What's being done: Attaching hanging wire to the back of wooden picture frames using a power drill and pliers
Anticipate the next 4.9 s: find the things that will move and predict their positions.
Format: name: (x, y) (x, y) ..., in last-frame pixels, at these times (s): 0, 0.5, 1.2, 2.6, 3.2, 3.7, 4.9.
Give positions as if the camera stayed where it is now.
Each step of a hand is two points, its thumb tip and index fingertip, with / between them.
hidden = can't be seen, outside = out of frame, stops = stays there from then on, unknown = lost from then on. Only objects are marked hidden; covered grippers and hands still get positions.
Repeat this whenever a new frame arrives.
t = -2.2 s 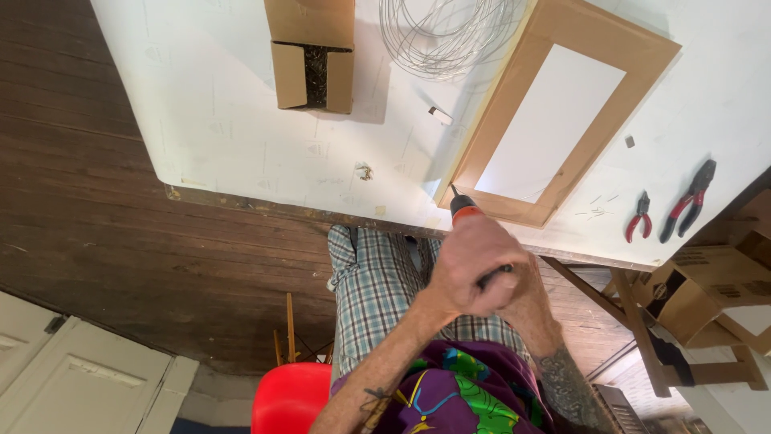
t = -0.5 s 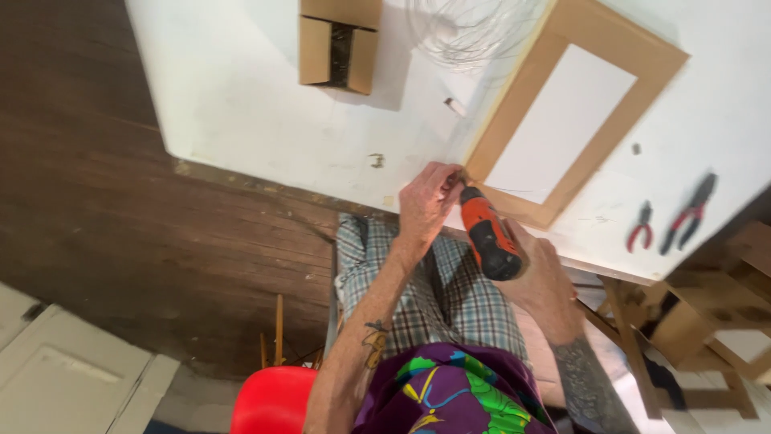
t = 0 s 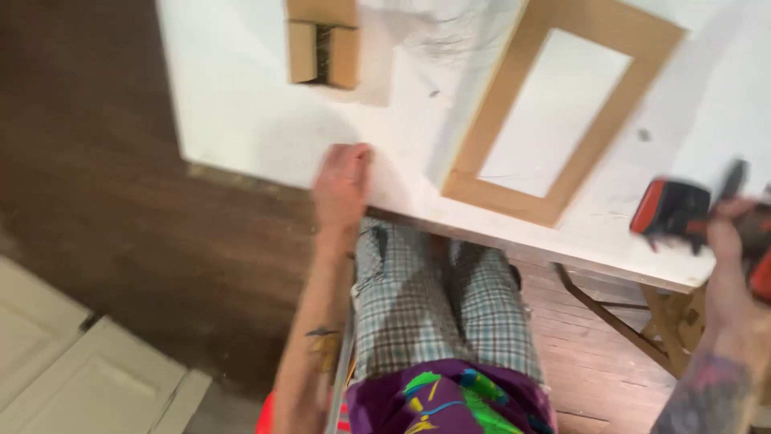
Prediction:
orange and black cordless drill: (729, 231) outside outside stops
small metal hanger with screw: hidden hidden hidden (601, 154) (598, 161) (595, 178) (592, 191)
left hand: (363, 160)/(366, 151) (367, 154)/(369, 150) (471, 203)/(478, 194) (592, 158)/(597, 152) (590, 169)/(596, 163) (590, 183)/(597, 178) (586, 197)/(590, 193)
right hand: (712, 217)/(755, 193) (769, 120)/outside (646, 229)/(674, 213) (615, 155)/(614, 149) (608, 163)/(607, 159) (613, 173)/(600, 176) (599, 196)/(594, 197)

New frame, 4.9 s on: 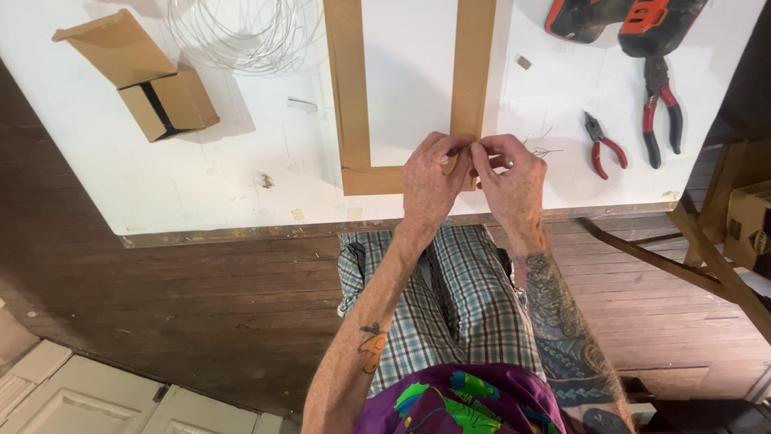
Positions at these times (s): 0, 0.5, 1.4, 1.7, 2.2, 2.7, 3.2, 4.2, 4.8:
orange and black cordless drill: (638, 17) (638, 17) (638, 17) (638, 17) (679, 53) (513, 236) (508, 231) (511, 221) (503, 204)
small metal hanger with screw: (472, 141) (475, 166) stops
left hand: (471, 149)/(472, 144) (468, 170)/(470, 168) (471, 169)/(473, 165) stops
right hand: (478, 144)/(478, 146) (477, 170)/(481, 166) (479, 164)/(481, 163) (533, 110)/(590, 80) (615, 34)/(605, 59) (486, 254)/(495, 255) (487, 254)/(496, 251) (485, 245)/(498, 245) (487, 248)/(493, 228)

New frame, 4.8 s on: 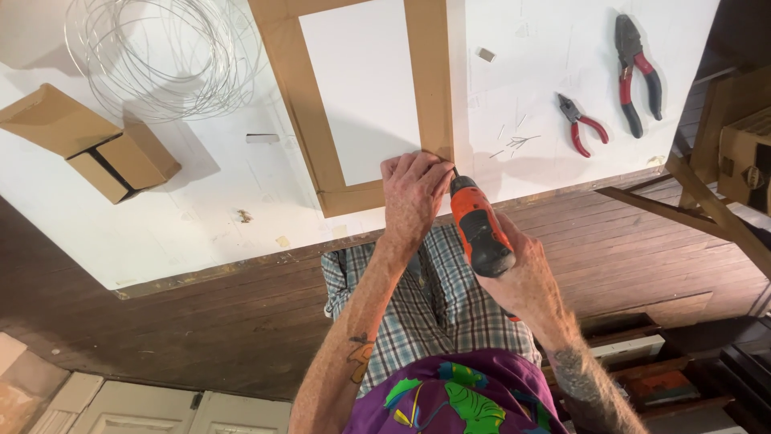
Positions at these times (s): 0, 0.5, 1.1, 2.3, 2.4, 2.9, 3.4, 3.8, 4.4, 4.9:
orange and black cordless drill: (481, 229) (495, 223) (503, 221) (504, 219) (504, 219) (499, 216) (485, 200) (509, 223) (510, 214) (508, 211)
left hand: (451, 170)/(451, 170) (451, 168)/(444, 164) (447, 168)/(442, 160) (447, 169)/(441, 156) (447, 169)/(441, 156) (447, 170)/(441, 156) (537, 267)/(531, 239) (489, 234)/(496, 208) (452, 186)/(443, 173) (446, 185)/(440, 176)
right hand: (475, 259)/(478, 238) (476, 249)/(489, 231) (482, 245)/(497, 246) (491, 246)/(501, 239) (492, 245)/(501, 238) (485, 241)/(494, 235) (490, 246)/(499, 230) (506, 254)/(514, 224) (503, 239)/(506, 226) (514, 235)/(511, 228)

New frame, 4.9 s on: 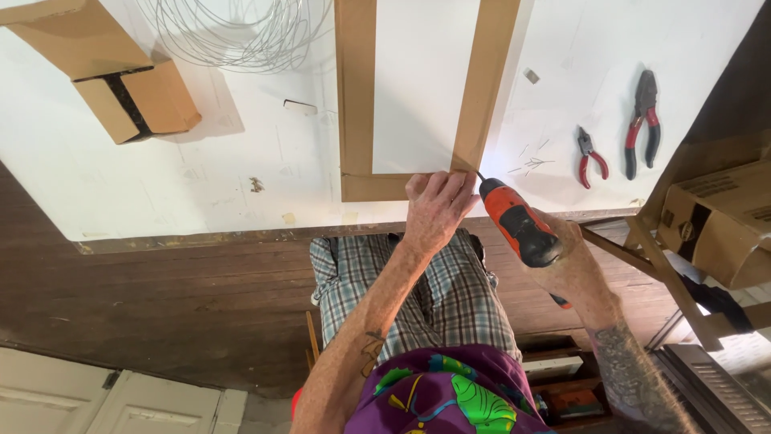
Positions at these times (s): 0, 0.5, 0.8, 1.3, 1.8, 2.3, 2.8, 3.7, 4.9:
orange and black cordless drill: (519, 224) (520, 223) (521, 222) (445, 250) (405, 223) (394, 228) (395, 231) (388, 223) (664, 158)
left hand: (475, 189)/(472, 179) (471, 186)/(470, 181) (475, 188)/(471, 180) (358, 198)/(331, 191) (341, 185)/(331, 176) (342, 185)/(334, 176) (342, 185)/(333, 176) (343, 183)/(335, 177) (349, 182)/(344, 176)
right hand: (525, 247)/(522, 240) (528, 247)/(521, 234) (518, 262)/(524, 226) (428, 277)/(431, 251) (384, 253)/(391, 227) (375, 257)/(376, 230) (376, 261)/(378, 237) (368, 260)/(370, 244) (587, 184)/(635, 126)

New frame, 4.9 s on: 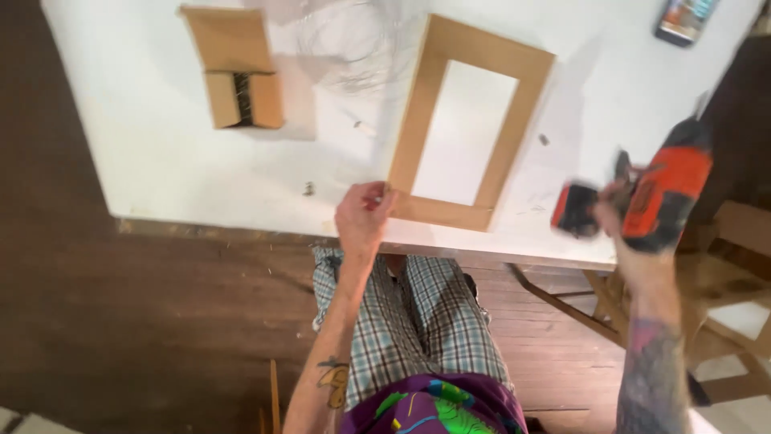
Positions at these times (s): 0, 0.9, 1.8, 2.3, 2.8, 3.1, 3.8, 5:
orange and black cordless drill: (651, 195) (669, 118) (667, 111) stops
wooden frame with gray picture: (465, 130) (465, 130) (468, 139) (614, 71) outside outside outside outside
left hand: (395, 191)/(387, 188) (399, 190)/(389, 181) (423, 231)/(391, 188) (497, 93)/(498, 28) outside outside outside outside
right hand: (595, 207)/(632, 164) (628, 121)/(673, 88) (492, 237)/(518, 205) outside/(708, 113) outside outside/(714, 2) outside outside

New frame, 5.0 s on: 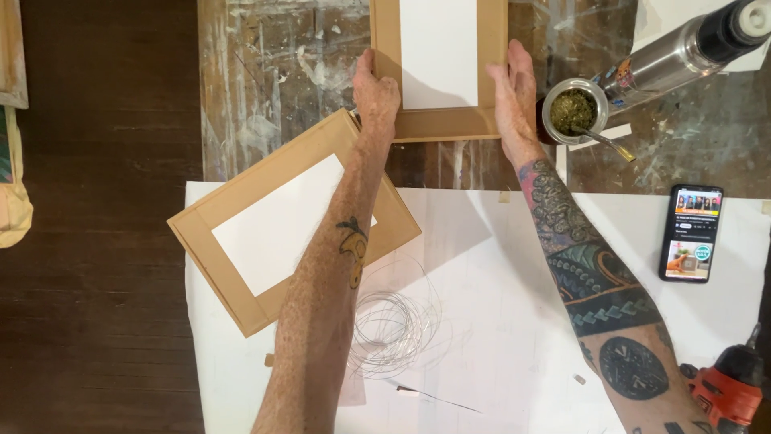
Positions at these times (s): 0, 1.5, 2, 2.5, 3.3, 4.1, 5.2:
wooden frame with gray picture: (440, 48) (463, 161) stops
wooden frame with pink shrimp picture: (289, 224) outside outside outside outside outside (568, 310)
left hand: (378, 88)/(367, 51) outside outside (534, 364)/(510, 393) (545, 394)/(516, 408) outside (468, 319)/(430, 272)
right hand: (491, 66)/(515, 41) (643, 408)/(583, 364) outside outside outside outside (656, 320)/(700, 295)

